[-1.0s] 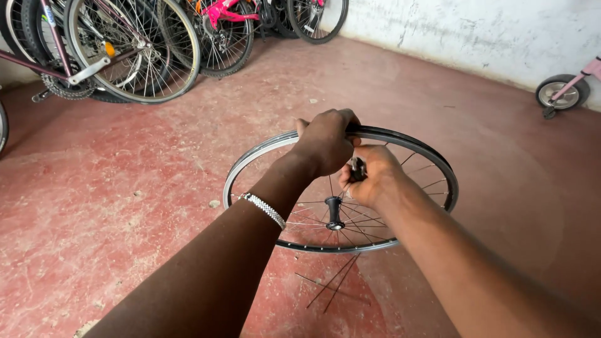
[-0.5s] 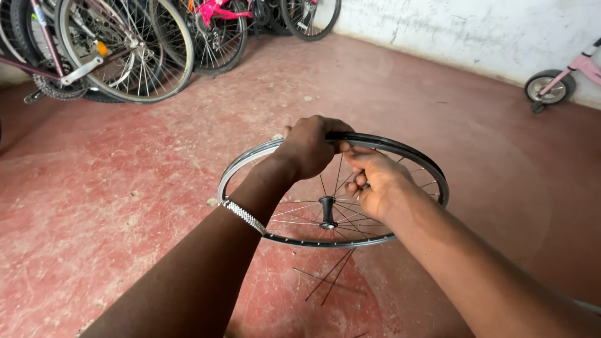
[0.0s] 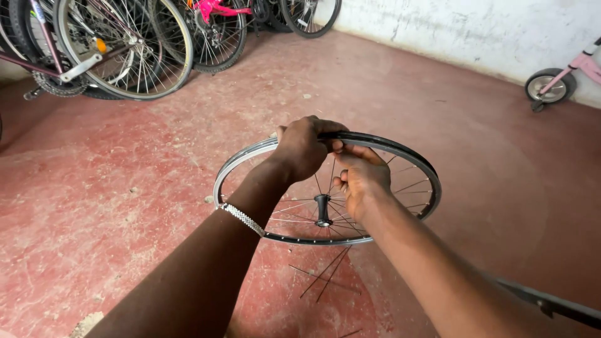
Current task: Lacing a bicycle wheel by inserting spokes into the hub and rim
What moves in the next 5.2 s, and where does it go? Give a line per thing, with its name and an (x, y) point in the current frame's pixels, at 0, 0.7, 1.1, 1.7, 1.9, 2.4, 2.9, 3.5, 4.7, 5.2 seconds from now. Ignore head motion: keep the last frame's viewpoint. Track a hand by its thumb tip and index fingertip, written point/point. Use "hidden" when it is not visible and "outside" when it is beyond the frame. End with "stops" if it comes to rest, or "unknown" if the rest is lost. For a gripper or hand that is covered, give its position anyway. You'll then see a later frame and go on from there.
black and silver spoked bicycle wheel: (327, 189) (325, 176) (322, 174) (319, 174) (320, 173) (317, 174) (311, 172) (316, 172) stops
left hand: (341, 143)/(348, 131) (341, 130)/(345, 117) (332, 125)/(335, 114) (320, 126)/(338, 114) (319, 127)/(337, 115) (307, 127)/(327, 116) (316, 119)/(322, 109) (323, 120)/(329, 111) stops
right hand: (333, 152)/(340, 145) (339, 142)/(333, 133) (327, 135)/(325, 132) (329, 134)/(336, 124) (333, 141)/(334, 125) (318, 136)/(325, 130) (328, 163)/(333, 157) (306, 189)/(304, 187) (315, 186)/(306, 181) (316, 178)/(310, 178)

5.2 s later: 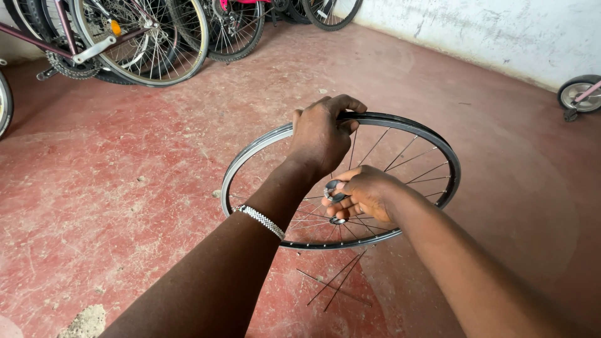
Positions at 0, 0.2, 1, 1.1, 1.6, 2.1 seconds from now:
round metal spoke wrench: (336, 192) (344, 195) (351, 145) (356, 138) (359, 141) (365, 135)
right hand: (337, 186)/(329, 184) (346, 185)/(346, 185) (350, 145)/(352, 138) (351, 135)/(351, 132) (350, 139)/(354, 136) (362, 135)/(362, 126)

